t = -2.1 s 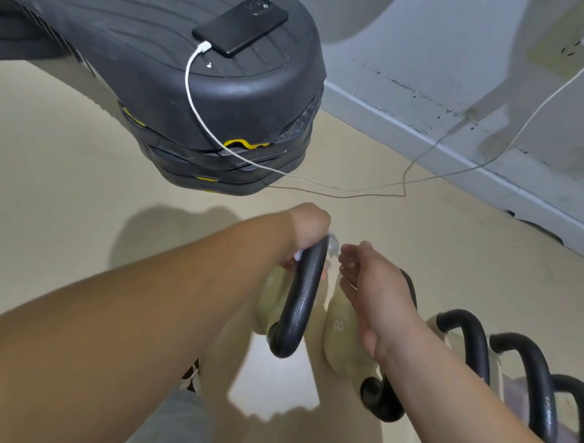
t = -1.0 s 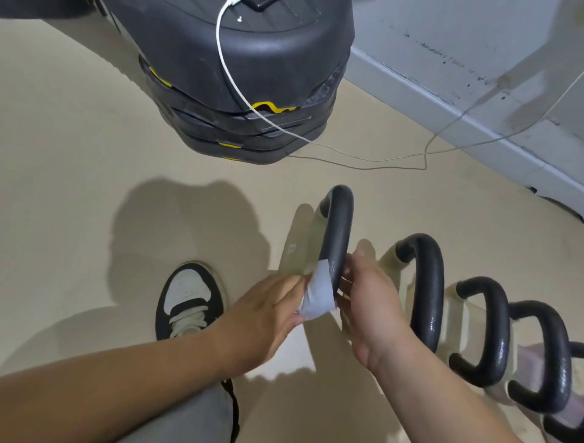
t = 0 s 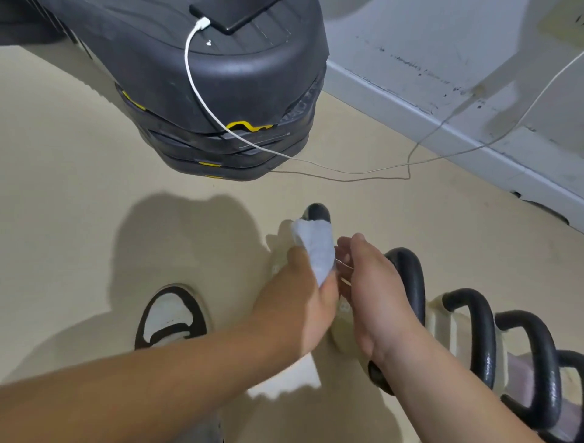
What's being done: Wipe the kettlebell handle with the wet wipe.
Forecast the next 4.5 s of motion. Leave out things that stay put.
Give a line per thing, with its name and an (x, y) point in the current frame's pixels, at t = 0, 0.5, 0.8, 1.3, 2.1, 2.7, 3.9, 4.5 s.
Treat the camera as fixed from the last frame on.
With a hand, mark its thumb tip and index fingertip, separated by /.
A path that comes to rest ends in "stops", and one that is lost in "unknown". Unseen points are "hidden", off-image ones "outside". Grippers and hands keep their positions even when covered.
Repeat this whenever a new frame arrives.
white wet wipe: (316, 246) (343, 220) (284, 213) (303, 257) (318, 301) (281, 248) (345, 210) (312, 259)
left hand: (325, 269)/(304, 261) (333, 276)/(335, 211) (273, 256)/(271, 215) (288, 271)/(282, 257) (276, 295)/(288, 256) (277, 233)/(288, 229) (350, 211)/(341, 225) (287, 285)/(289, 286)
right hand: (351, 241)/(327, 255) (332, 234)/(314, 224) (290, 223)/(284, 226) (301, 265)/(315, 240) (287, 324)/(291, 296) (309, 185)/(312, 234) (369, 202)/(349, 216) (324, 263)/(320, 280)

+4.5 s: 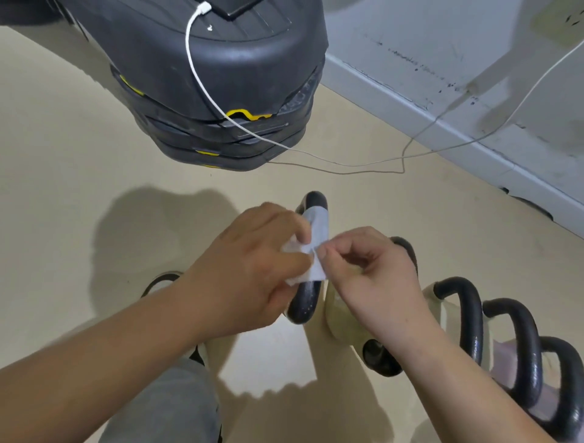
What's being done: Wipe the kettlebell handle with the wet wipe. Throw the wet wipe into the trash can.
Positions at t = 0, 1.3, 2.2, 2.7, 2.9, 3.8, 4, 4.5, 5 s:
white wet wipe: (311, 244) (286, 304) (258, 252) (305, 307) (298, 343) (277, 318) (272, 312) hidden (408, 294)
left hand: (287, 268)/(289, 269) (254, 292)/(280, 273) (247, 232)/(254, 248) (282, 326)/(305, 309) (270, 340)/(286, 335) (292, 263)/(302, 270) (274, 302)/(269, 316) unknown
right hand: (323, 248)/(319, 264) (279, 306)/(295, 286) (316, 307)/(310, 334) (342, 272)/(331, 294) (339, 283)/(323, 295) (351, 243)/(340, 248) (357, 274)/(342, 282) unknown

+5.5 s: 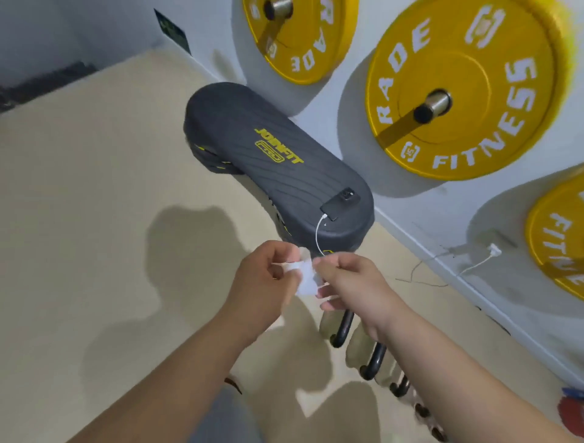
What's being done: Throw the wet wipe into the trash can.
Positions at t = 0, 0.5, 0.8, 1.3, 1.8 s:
white wet wipe: (304, 275) outside outside outside outside
left hand: (295, 275)/(301, 258) outside outside unknown
right hand: (315, 261)/(315, 274) outside outside outside outside

